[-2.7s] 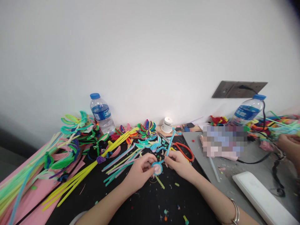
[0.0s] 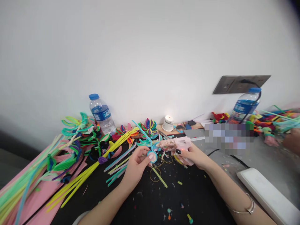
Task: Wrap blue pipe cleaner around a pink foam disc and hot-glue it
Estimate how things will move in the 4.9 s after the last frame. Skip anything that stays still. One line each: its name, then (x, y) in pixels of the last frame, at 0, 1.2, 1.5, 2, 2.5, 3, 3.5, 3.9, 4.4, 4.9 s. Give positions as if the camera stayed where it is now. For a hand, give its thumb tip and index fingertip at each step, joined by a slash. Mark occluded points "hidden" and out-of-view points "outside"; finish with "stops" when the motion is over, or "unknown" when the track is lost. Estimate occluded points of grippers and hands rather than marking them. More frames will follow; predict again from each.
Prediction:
pink disc wrapped with blue pipe cleaner: (152, 157) (151, 157) (150, 156) (152, 157) (152, 158) (155, 161) (160, 170) (157, 163) (157, 164) (160, 171)
pink hot glue gun: (179, 146) (177, 147) (177, 147) (178, 147) (180, 138) (191, 135) (193, 139) stops
left hand: (153, 155)/(150, 151) (151, 155)/(149, 152) (150, 153)/(147, 150) (152, 155)/(150, 152) (153, 155)/(150, 152) (156, 160)/(154, 156) (161, 168)/(161, 166) (157, 162)/(157, 158) (158, 163)/(157, 159) (161, 170)/(161, 167)
right hand: (176, 150)/(172, 148) (174, 151)/(172, 155) (174, 153)/(174, 158) (176, 151)/(175, 156) (180, 143)/(181, 137) (192, 139)/(197, 133) (167, 151)/(169, 157) (169, 147)/(175, 156) (170, 147)/(171, 150) (172, 147)/(179, 154)

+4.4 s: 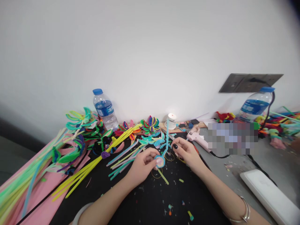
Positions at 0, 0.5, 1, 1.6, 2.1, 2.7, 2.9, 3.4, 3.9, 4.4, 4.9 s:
pink disc wrapped with blue pipe cleaner: (160, 161) (163, 168) (160, 163) (155, 154) (155, 153) (155, 153) (155, 153) (156, 153) (157, 154) stops
left hand: (161, 160)/(160, 157) (164, 167)/(164, 164) (160, 162)/(160, 158) (155, 153)/(154, 150) (154, 151)/(153, 148) (155, 152)/(153, 148) (155, 152)/(151, 148) (156, 153)/(152, 146) (157, 154)/(153, 147) (159, 155)/(154, 149) (159, 157)/(155, 150)
right hand: (173, 145)/(174, 148) (175, 145)/(183, 153) (177, 144)/(183, 152) (174, 147)/(181, 156) (171, 153)/(179, 161) (170, 158)/(179, 163) (169, 158)/(176, 167) (167, 157)/(167, 166) (166, 157)/(170, 164) (165, 157)/(165, 162) (166, 159)/(166, 161)

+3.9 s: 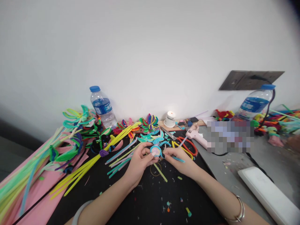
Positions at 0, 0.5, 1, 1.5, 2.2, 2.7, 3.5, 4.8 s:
left hand: (156, 153)/(152, 145) (157, 153)/(153, 147) (158, 155)/(154, 148) (159, 157)/(154, 148) (157, 154)/(153, 146) (157, 154)/(152, 147) (158, 154)/(153, 146) (160, 159)/(154, 148)
right hand: (165, 155)/(169, 162) (164, 155)/(164, 160) (165, 157)/(164, 159) (164, 158)/(165, 156) (166, 155)/(163, 153) (166, 155)/(163, 154) (162, 156)/(166, 155) (162, 155)/(162, 155)

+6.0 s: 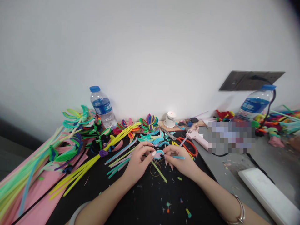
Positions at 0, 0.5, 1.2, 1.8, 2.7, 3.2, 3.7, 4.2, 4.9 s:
pink disc wrapped with blue pipe cleaner: (158, 154) (158, 154) (158, 155) (158, 159) (157, 158) (157, 157) (157, 159) (162, 169) (154, 154)
left hand: (154, 152)/(157, 154) (154, 152)/(158, 154) (153, 149)/(158, 153) (158, 161)/(163, 158) (157, 157)/(157, 151) (159, 157)/(157, 152) (158, 157)/(157, 154) (164, 168)/(162, 165) (155, 151)/(152, 148)
right hand: (163, 155)/(163, 155) (163, 156)/(163, 156) (162, 156)/(162, 156) (163, 162)/(163, 163) (167, 150)/(170, 155) (166, 153)/(169, 158) (165, 153)/(169, 158) (165, 151)/(170, 157) (197, 141)/(201, 136)

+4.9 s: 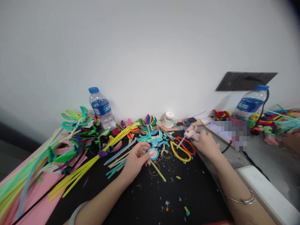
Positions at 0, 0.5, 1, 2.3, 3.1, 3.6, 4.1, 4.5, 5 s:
pink hot glue gun: (192, 134) (192, 126) (180, 142) (178, 144) (179, 144) (179, 144) (181, 141) (181, 141) (183, 138)
right hand: (195, 140)/(199, 136) (191, 132)/(193, 126) (176, 148)/(173, 146) (175, 151)/(169, 148) (175, 150)/(174, 151) (176, 150)/(173, 149) (177, 147)/(173, 146) (177, 147)/(175, 149) (178, 145)/(175, 146)

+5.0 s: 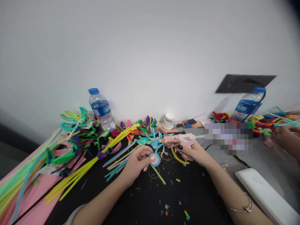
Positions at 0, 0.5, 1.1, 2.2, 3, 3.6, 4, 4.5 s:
pink disc wrapped with blue pipe cleaner: (155, 159) (151, 154) (157, 162) (151, 153) (149, 152) stops
pink hot glue gun: (183, 141) (185, 133) (195, 136) stops
left hand: (155, 156)/(153, 153) (151, 151)/(149, 148) (157, 160)/(156, 158) (151, 151)/(149, 149) (149, 149)/(147, 147) stops
right hand: (178, 147)/(175, 148) (183, 137)/(183, 135) (180, 140)/(177, 131) (169, 150)/(172, 157) (163, 160)/(164, 166) (161, 160)/(160, 166) (161, 159)/(159, 165) (161, 159)/(159, 162)

